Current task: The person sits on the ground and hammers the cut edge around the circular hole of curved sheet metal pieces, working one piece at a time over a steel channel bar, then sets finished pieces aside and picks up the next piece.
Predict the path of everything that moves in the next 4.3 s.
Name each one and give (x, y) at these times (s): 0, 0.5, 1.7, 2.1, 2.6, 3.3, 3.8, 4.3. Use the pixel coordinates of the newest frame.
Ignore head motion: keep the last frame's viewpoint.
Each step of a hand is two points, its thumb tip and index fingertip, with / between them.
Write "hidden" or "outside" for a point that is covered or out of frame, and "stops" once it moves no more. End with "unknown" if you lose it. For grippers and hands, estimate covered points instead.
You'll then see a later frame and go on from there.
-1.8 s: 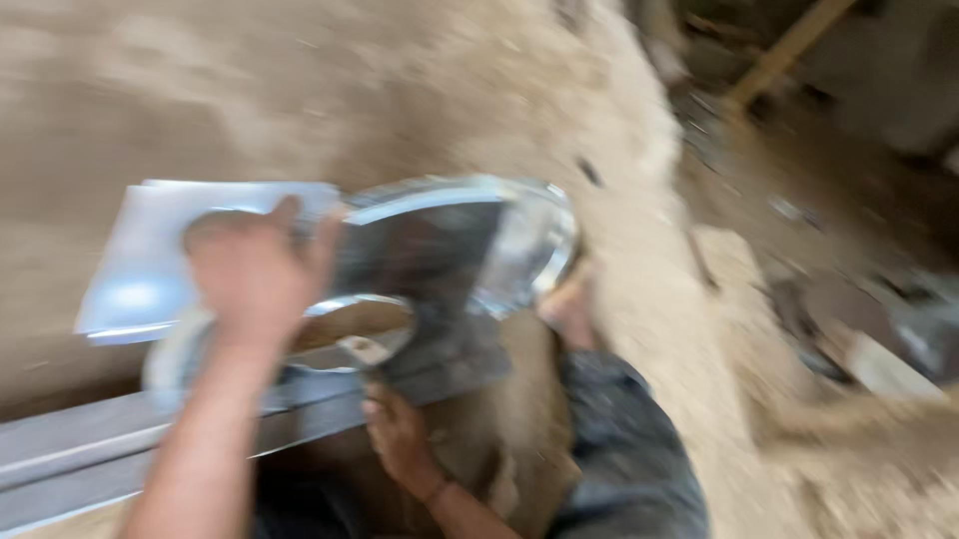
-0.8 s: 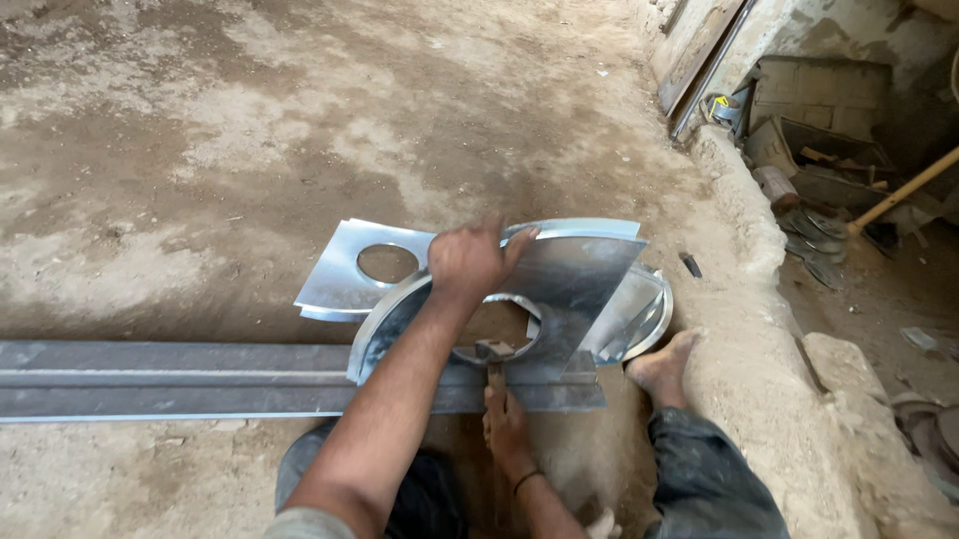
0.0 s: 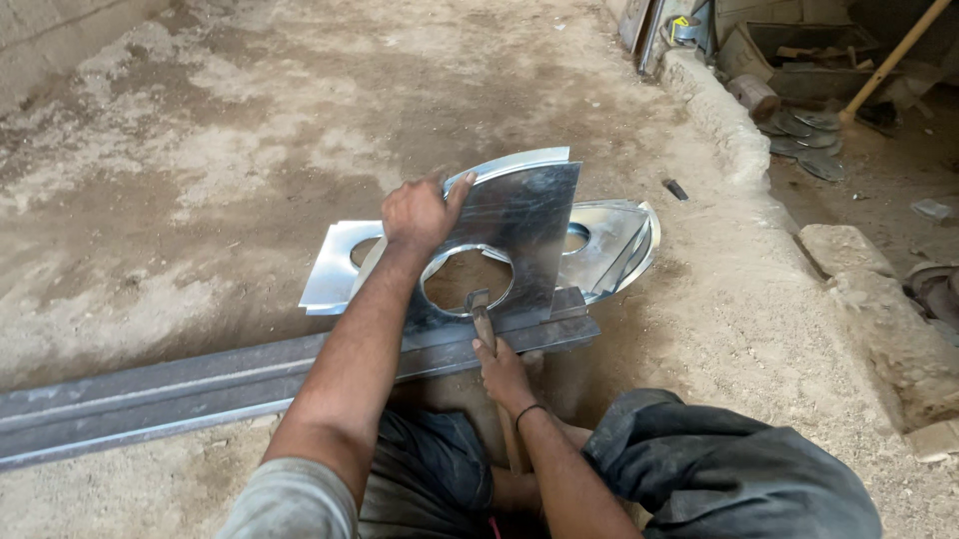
curved sheet metal piece with round hole: (482, 247) (475, 256) (470, 253) (470, 254) (468, 239) (468, 240) (464, 238) (459, 238)
hammer with wooden handle: (491, 356) (487, 357) (467, 339) (482, 352) (491, 362) (506, 351) (477, 360) (489, 342)
left hand: (477, 174)/(444, 186) (470, 196)/(439, 202) (442, 219)/(414, 218) (450, 207)/(414, 214) (465, 198)/(423, 200) (472, 195)/(428, 195) (466, 190)/(422, 204) (458, 190)/(414, 206)
right hand: (467, 328)/(470, 343) (472, 344)/(478, 347) (467, 352)/(476, 351) (467, 347)/(477, 351) (482, 350)/(475, 355) (491, 340)/(489, 349) (486, 335)/(482, 354) (478, 329)/(469, 348)

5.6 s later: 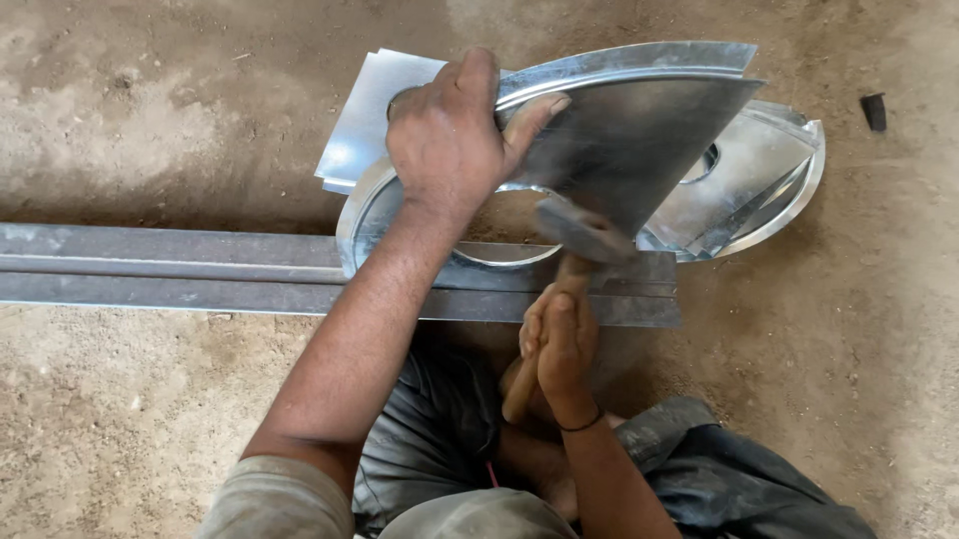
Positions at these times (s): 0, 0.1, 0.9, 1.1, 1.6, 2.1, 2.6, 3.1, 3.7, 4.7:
curved sheet metal piece with round hole: (532, 180) (532, 177) (522, 170) (521, 170) (516, 177) (517, 172) (513, 177) (520, 174) (521, 168) (517, 166)
hammer with wooden handle: (557, 307) (512, 312) (540, 308) (529, 309) (569, 307) (564, 286) (562, 305) (567, 302) (544, 306) (493, 313)
left hand: (563, 98)/(484, 78) (551, 102)/(473, 72) (550, 87)/(482, 66) (548, 87)/(482, 67) (552, 78)/(486, 59) (557, 86)/(490, 64) (561, 85)/(489, 70) (557, 87)/(491, 73) (552, 77)/(486, 61) (537, 64)/(463, 85)
right hand: (545, 289)/(524, 308) (532, 289)/(520, 308) (522, 290)/(518, 303) (522, 292)/(521, 304) (538, 290)/(542, 298) (545, 291)/(565, 292) (550, 288)/(564, 288) (540, 290)/(540, 314) (534, 286)/(512, 314) (516, 280)/(488, 312)

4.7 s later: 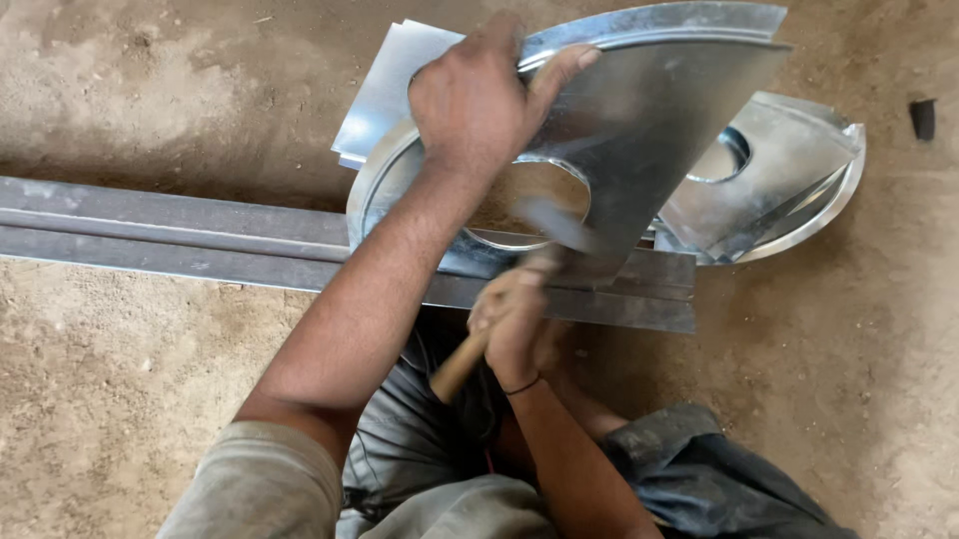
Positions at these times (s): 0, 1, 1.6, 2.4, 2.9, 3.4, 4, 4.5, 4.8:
curved sheet metal piece with round hole: (547, 154) (525, 143) (522, 150) (519, 161) (522, 163) (555, 213) (551, 181) (534, 259) (542, 266)
hammer with wooden handle: (506, 302) (503, 304) (525, 302) (510, 317) (532, 348) (522, 386) (510, 434) (510, 434) (508, 405)
left hand: (580, 45)/(497, 63) (564, 40)/(493, 50) (562, 44)/(489, 48) (572, 56)/(498, 44) (562, 82)/(495, 61) (549, 150)/(513, 141) (443, 188)/(356, 138) (614, 252)/(547, 232) (676, 242)/(577, 228)
right hand: (533, 271)/(501, 300) (510, 271)/(500, 296) (522, 277)/(518, 287) (536, 278)/(531, 295) (518, 311)/(515, 332) (556, 308)/(541, 308) (711, 255)/(733, 219) (542, 362)/(554, 370) (503, 419)/(515, 398)

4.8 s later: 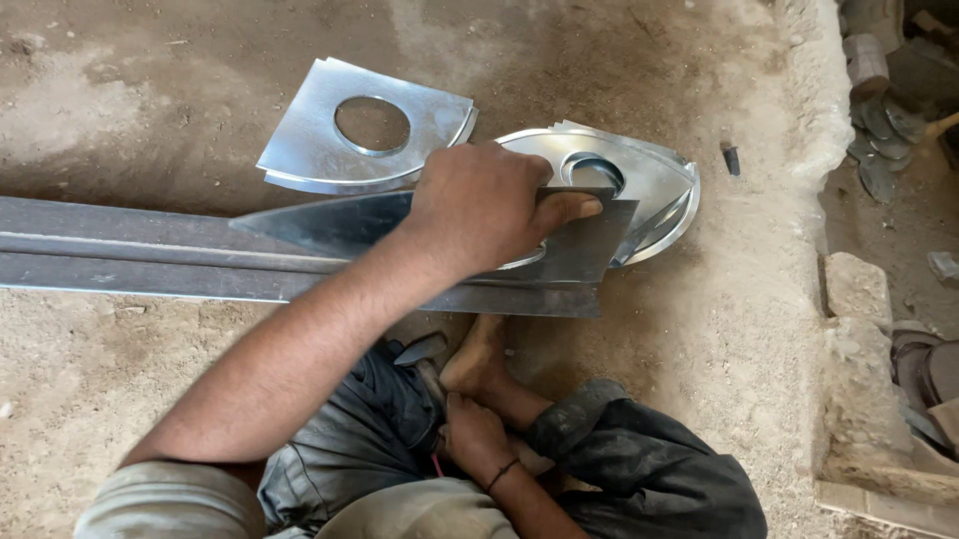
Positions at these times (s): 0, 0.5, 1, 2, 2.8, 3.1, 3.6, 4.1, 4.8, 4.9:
curved sheet metal piece with round hole: (479, 240) (465, 228) (477, 224) (458, 218) (440, 204) (424, 193) (437, 185) (433, 189) (404, 177) (403, 177)
hammer with wooden handle: (445, 401) (514, 385) (521, 317) (507, 317) (467, 300) (459, 304) (468, 304) (451, 315) (425, 306) (430, 294)
left hand: (579, 208)/(504, 211) (597, 177)/(514, 208) (611, 152)/(535, 177) (546, 128)/(485, 162) (445, 121)/(420, 158) (420, 105)/(406, 146) (395, 91)/(368, 143) (383, 89)/(367, 134) (309, 73)/(333, 127) (304, 78)/(326, 135)
right hand: (438, 425)/(448, 404) (500, 383)/(504, 376) (535, 324)/(530, 305) (518, 319)/(505, 317) (485, 309)/(486, 329) (494, 294)/(487, 323) (473, 301)/(461, 326) (462, 303)/(461, 333) (430, 302)/(424, 334) (446, 296)/(426, 325)

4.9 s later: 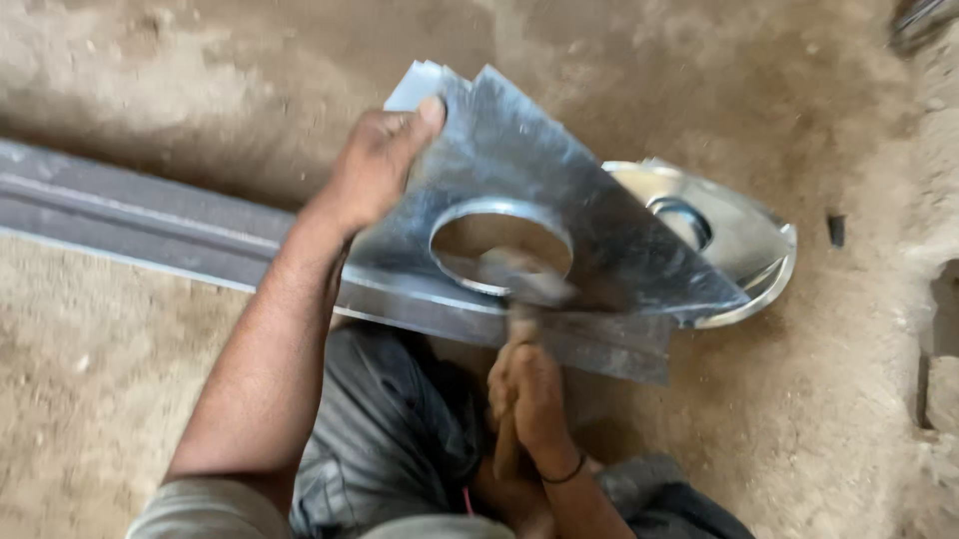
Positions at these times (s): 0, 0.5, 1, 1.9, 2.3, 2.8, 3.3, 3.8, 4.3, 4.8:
curved sheet metal piece with round hole: (506, 222) (491, 215) (462, 200) (459, 191) (474, 190) (482, 194) (490, 193) (507, 209) (528, 220) (543, 243)
hammer with wooden handle: (517, 356) (470, 350) (481, 336) (437, 323) (451, 328) (466, 319) (473, 328) (523, 332) (530, 342) (546, 352)
left hand: (431, 111)/(435, 164) (388, 95)/(409, 145) (333, 75)/(375, 106) (349, 60)/(371, 116) (377, 56)/(377, 115) (393, 68)/(393, 115) (406, 69)/(408, 112) (464, 89)/(440, 137) (530, 122)/(485, 152) (577, 156)/(512, 179)
right hand: (521, 344)/(492, 367) (484, 334)/(472, 367) (493, 337)/(464, 346) (458, 294)/(421, 326) (498, 309)/(452, 320) (491, 300)/(455, 326) (477, 304)/(461, 337) (539, 317)/(508, 340) (532, 320)/(517, 352) (544, 334)/(543, 361)

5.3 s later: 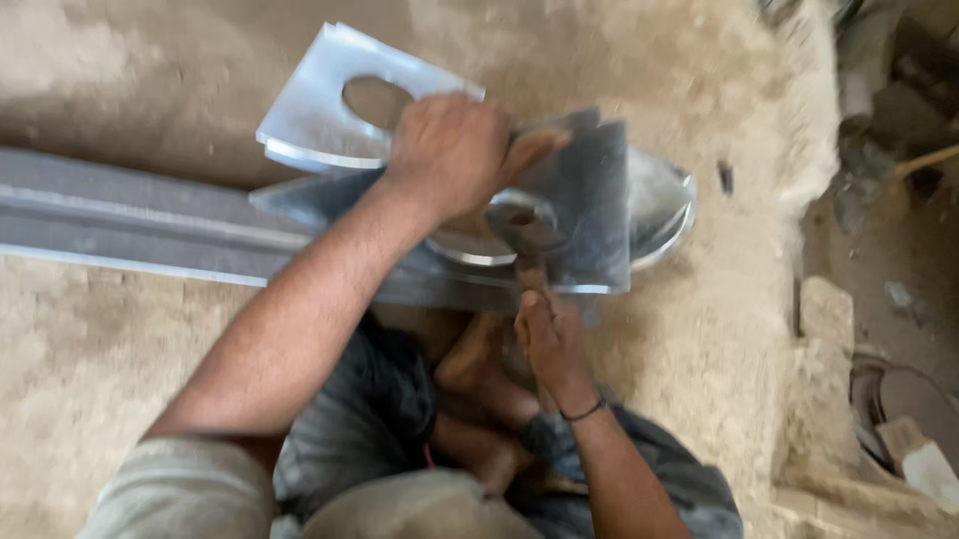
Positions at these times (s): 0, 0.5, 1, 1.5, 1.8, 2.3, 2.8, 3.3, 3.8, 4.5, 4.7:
curved sheet metal piece with round hole: (487, 210) (494, 206) (498, 242) (520, 246) (538, 246) (560, 255) (577, 261) (596, 269) (528, 154) (364, 110) (371, 109)
hammer with wooden handle: (536, 307) (535, 324) (516, 344) (503, 338) (533, 337) (547, 355) (546, 357) (570, 354) (475, 408) (485, 294) (473, 267)
left hand: (569, 136)/(494, 152) (596, 153)/(528, 154) (607, 217)/(557, 209) (635, 218)/(578, 213) (657, 231)/(596, 218) (685, 249)/(625, 245) (675, 271)/(623, 235) (682, 278)/(627, 253) (493, 54)/(477, 81) (355, 160)/(363, 155) (376, 152)/(394, 168)
right hand: (523, 290)/(518, 325) (522, 317)/(515, 335) (503, 330)/(506, 340) (496, 342)/(507, 351) (521, 338)/(524, 349) (540, 351)/(551, 353) (547, 357)/(550, 361) (563, 359)/(565, 376) (464, 410)/(463, 414) (465, 305)/(472, 315) (462, 266)/(468, 279)

